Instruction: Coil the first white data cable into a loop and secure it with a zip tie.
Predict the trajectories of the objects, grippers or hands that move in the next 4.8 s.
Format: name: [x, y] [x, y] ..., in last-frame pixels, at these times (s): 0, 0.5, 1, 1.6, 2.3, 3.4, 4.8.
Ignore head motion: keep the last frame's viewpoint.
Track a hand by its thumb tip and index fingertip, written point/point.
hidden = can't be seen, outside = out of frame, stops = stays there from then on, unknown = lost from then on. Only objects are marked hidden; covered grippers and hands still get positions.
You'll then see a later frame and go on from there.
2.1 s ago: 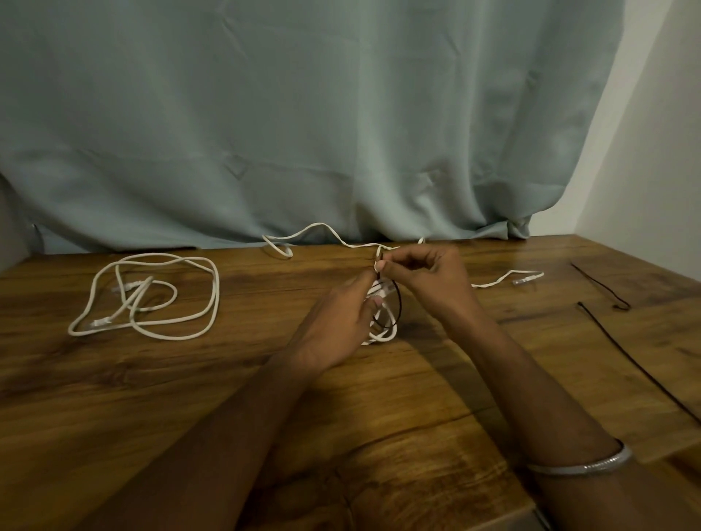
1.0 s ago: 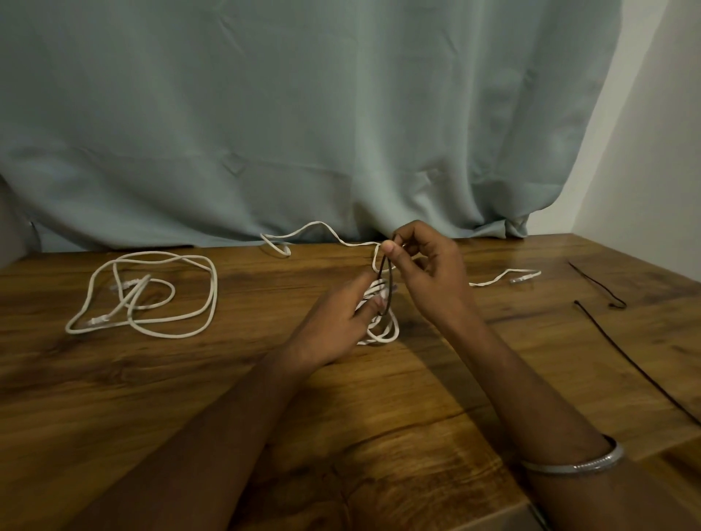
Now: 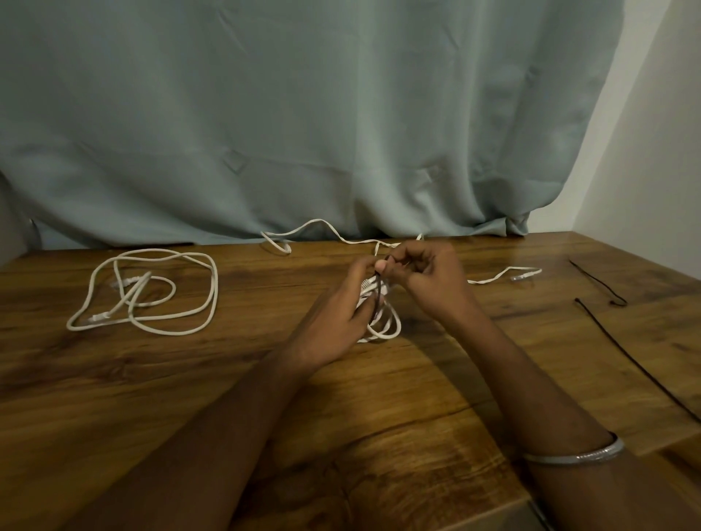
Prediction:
black zip tie: [380, 287] [382, 285] [404, 250] [378, 307] [375, 288] [425, 233] [419, 211]
left hand: [381, 293]/[388, 260] [380, 291]/[387, 264] [379, 289]/[391, 269] [370, 289]/[381, 273] [376, 286]/[373, 268] [391, 292]/[393, 294] [401, 298]/[389, 279]
right hand: [378, 263]/[385, 269] [383, 267]/[391, 273] [426, 218]/[426, 223] [392, 294]/[380, 277] [373, 284]/[374, 275] [399, 241]/[411, 258] [391, 248]/[396, 256]

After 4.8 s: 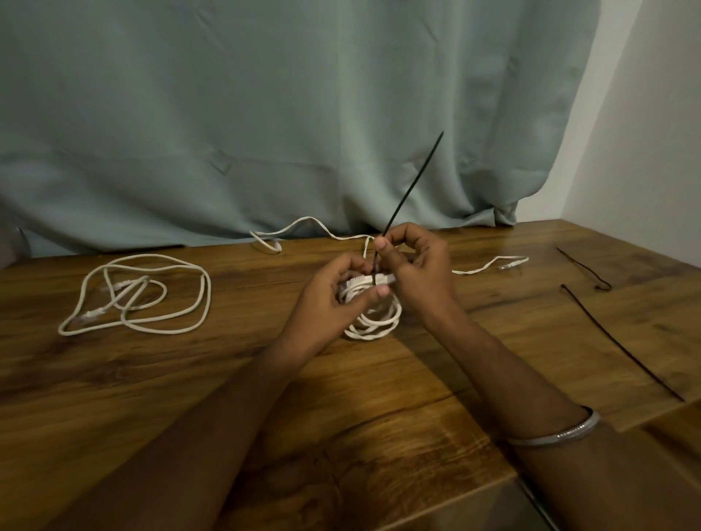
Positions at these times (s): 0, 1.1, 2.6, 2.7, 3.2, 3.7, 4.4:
coiled white data cable: [370, 307] [350, 278] [353, 309] [357, 308] [334, 302] [391, 315] outside
black zip tie: [402, 204] [341, 214] [408, 229] [413, 228] [337, 212] [368, 227] outside
left hand: [387, 290]/[374, 272] [345, 264]/[334, 253] [374, 280]/[372, 274] [375, 276]/[378, 271] [341, 258]/[333, 265] [391, 307]/[391, 289] outside
right hand: [377, 241]/[381, 249] [362, 278]/[360, 266] [367, 258]/[367, 267] [372, 251]/[372, 262] [347, 285]/[345, 288] [415, 306]/[416, 299] outside

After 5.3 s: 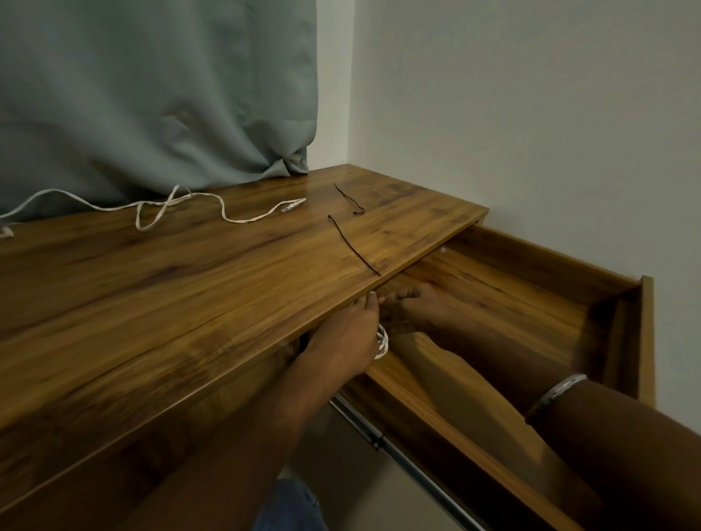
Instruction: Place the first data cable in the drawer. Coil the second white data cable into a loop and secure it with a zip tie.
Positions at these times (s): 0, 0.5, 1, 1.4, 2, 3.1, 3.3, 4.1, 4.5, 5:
coiled white data cable: [379, 340] [360, 337] [360, 337] hidden hidden hidden hidden hidden hidden hidden
black zip tie: [353, 324] [347, 340] hidden hidden hidden hidden hidden hidden hidden hidden
long kinked white data cable: [157, 204] [157, 204] [157, 204] [157, 204] [160, 200] [153, 240] [153, 237] [201, 226] [184, 219] [179, 231]
left hand: [369, 336]/[376, 284] [319, 275]/[337, 253] [142, 270]/[166, 262] outside/[2, 281] [128, 246]/[126, 210] outside outside outside outside outside
right hand: [388, 305]/[381, 307] [394, 262]/[388, 264] [258, 212]/[252, 213] [51, 275]/[41, 285] [138, 205]/[153, 183] [198, 232]/[199, 231] [194, 219]/[196, 215] outside [11, 180]/[18, 213] [20, 252]/[14, 258]

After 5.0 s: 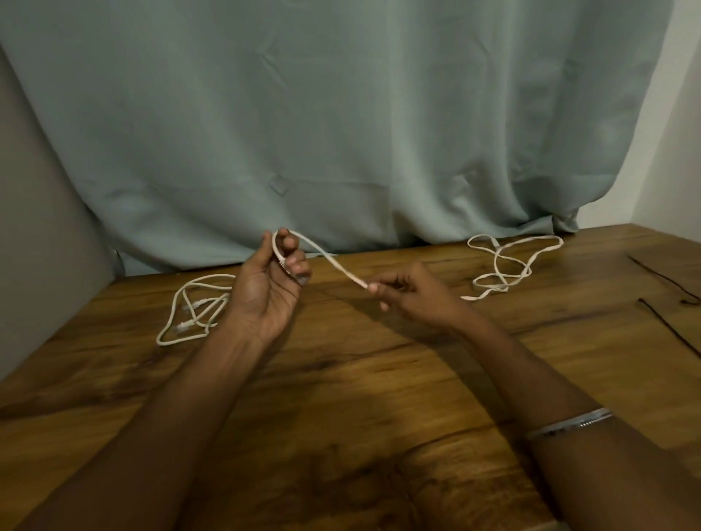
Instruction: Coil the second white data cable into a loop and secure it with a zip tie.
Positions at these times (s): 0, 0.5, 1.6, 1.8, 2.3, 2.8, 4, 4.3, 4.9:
long kinked white data cable: [471, 290] [470, 295] [371, 275] [429, 282] [367, 300] [356, 307] [326, 262] [283, 245] [316, 300]
left hand: [276, 233]/[291, 236] [350, 294]/[361, 319] [274, 240]/[281, 249] [286, 247]/[299, 262] [349, 289]/[368, 307] [347, 274]/[359, 296] [289, 239]/[294, 255] [243, 227]/[250, 241] [306, 256]/[313, 281]
right hand: [368, 292]/[361, 295] [346, 340]/[352, 326] [375, 281]/[370, 281] [346, 318]/[356, 320] [334, 320]/[348, 306] [354, 298]/[339, 292] [377, 278]/[378, 291] [384, 279]/[377, 286] [342, 332]/[339, 338]

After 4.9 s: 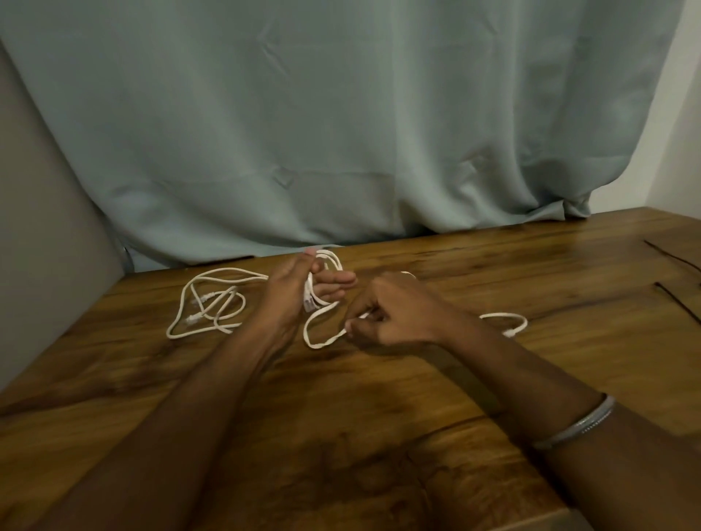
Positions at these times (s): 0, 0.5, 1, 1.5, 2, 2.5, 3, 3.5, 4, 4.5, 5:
long kinked white data cable: [323, 290] [337, 268] [280, 247] [348, 277] [353, 299] [353, 276] [271, 247] [320, 274] [364, 315] [352, 291] [365, 273]
left hand: [312, 246]/[320, 270] [311, 237]/[321, 258] [248, 232]/[260, 234] [338, 264]/[351, 291] [349, 260]/[348, 282] [337, 237]/[339, 261] [249, 229]/[246, 239] [304, 242]/[314, 267] [361, 285]/[358, 300] [335, 238]/[336, 278] [343, 247]/[366, 266]
right hand: [350, 321]/[347, 327] [368, 303]/[360, 283] [363, 267]/[363, 271] [334, 302]/[339, 303] [355, 269]/[340, 284] [363, 257]/[350, 274] [375, 262]/[368, 261] [345, 299]/[345, 303] [349, 287]/[367, 270] [352, 274]/[340, 283] [376, 246]/[376, 265]

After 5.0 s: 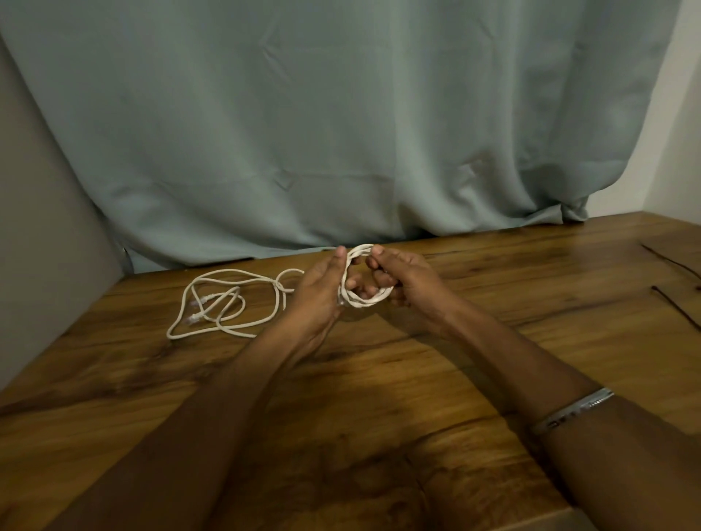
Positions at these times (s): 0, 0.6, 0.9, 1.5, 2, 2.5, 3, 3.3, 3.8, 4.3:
long kinked white data cable: [365, 276] [365, 270] [321, 249] [300, 256] [311, 255] [353, 274] [346, 296] [364, 307] [361, 281] [353, 279]
left hand: [343, 250]/[365, 268] [346, 249]/[351, 270] [288, 226]/[295, 241] [281, 240]/[296, 252] [293, 244]/[308, 261] [339, 251]/[348, 275] [344, 269]/[353, 297] [362, 273]/[361, 298] [347, 249]/[356, 272] [339, 244]/[338, 268]
right hand: [375, 248]/[375, 268] [375, 246]/[364, 265] [384, 253]/[375, 250] [362, 290]/[364, 292] [400, 240]/[398, 252] [399, 271]/[398, 271] [344, 309]/[342, 285] [357, 298]/[361, 260] [357, 271]/[355, 280] [355, 253]/[350, 274]

